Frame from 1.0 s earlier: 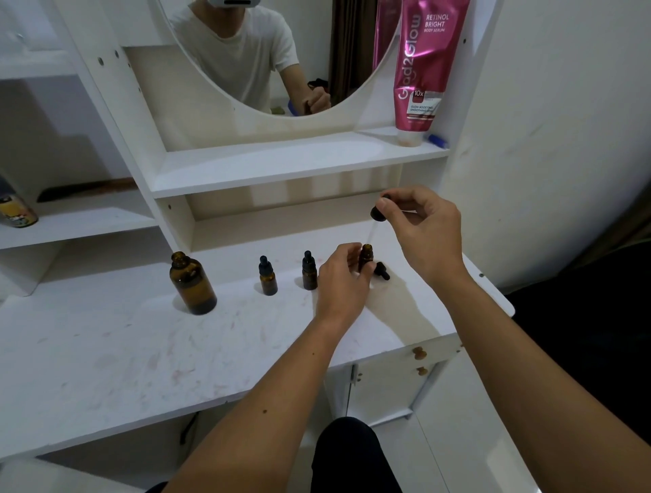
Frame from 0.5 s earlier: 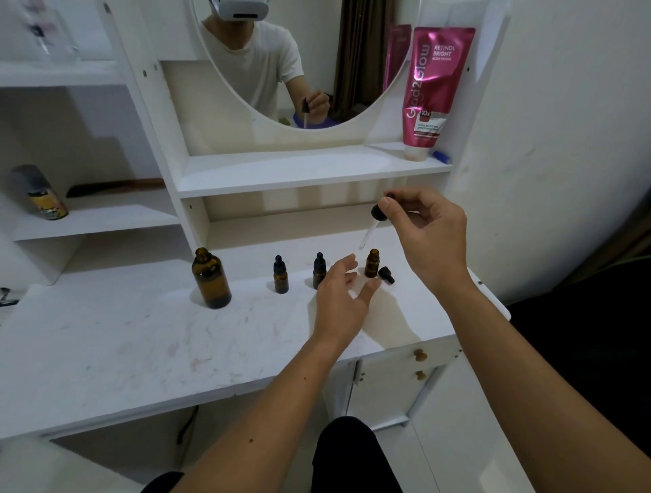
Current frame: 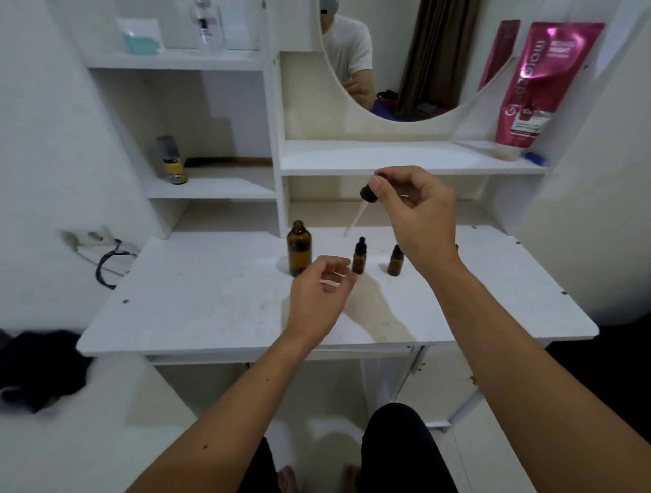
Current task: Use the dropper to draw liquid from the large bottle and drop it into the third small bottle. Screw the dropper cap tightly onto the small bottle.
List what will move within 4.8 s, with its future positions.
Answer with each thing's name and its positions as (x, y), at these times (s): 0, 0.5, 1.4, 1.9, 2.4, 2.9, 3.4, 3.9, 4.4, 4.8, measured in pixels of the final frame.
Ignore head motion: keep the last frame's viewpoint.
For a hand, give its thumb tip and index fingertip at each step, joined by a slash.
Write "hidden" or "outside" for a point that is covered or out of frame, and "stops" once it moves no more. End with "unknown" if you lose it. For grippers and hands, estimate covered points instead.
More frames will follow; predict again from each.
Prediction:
large black dropper cap with glass pipette: (369, 193) (319, 178) (299, 223) stops
small black dropper cap: (462, 271) (462, 271) (462, 271) (461, 270) (461, 269) (478, 261) (483, 241) (452, 250) stops
left hand: (354, 272)/(347, 263) (309, 258)/(285, 237) (305, 258)/(283, 239) (369, 278)/(351, 263) (445, 275)/(435, 253) (457, 261)/(445, 243) (454, 262)/(448, 249) (453, 260)/(450, 250) (448, 262)/(449, 251) (446, 263)/(447, 251)
right hand: (376, 183)/(379, 177) (325, 167)/(327, 162) (303, 214)/(306, 203) (405, 236)/(408, 223) (465, 271)/(471, 261) (488, 268)/(490, 265) (497, 245)/(496, 232) (466, 244)/(454, 234) (458, 246)/(455, 230) (452, 247)/(455, 241)

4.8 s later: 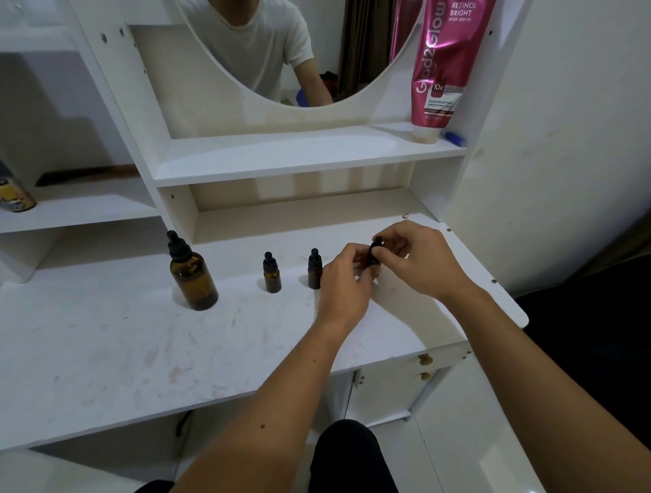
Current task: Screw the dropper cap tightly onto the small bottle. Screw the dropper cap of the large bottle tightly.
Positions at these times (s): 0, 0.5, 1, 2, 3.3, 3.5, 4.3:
left hand: (371, 266)/(371, 252) (371, 266)/(372, 252) (369, 268)/(370, 253) (365, 267)/(371, 254) (205, 291)/(169, 266) (199, 293)/(183, 270) (201, 292)/(186, 272)
right hand: (374, 248)/(377, 240) (376, 252)/(379, 240) (375, 251)/(383, 238) (367, 252)/(377, 251) (182, 250)/(184, 227) (173, 258)/(187, 241) (167, 254)/(187, 241)

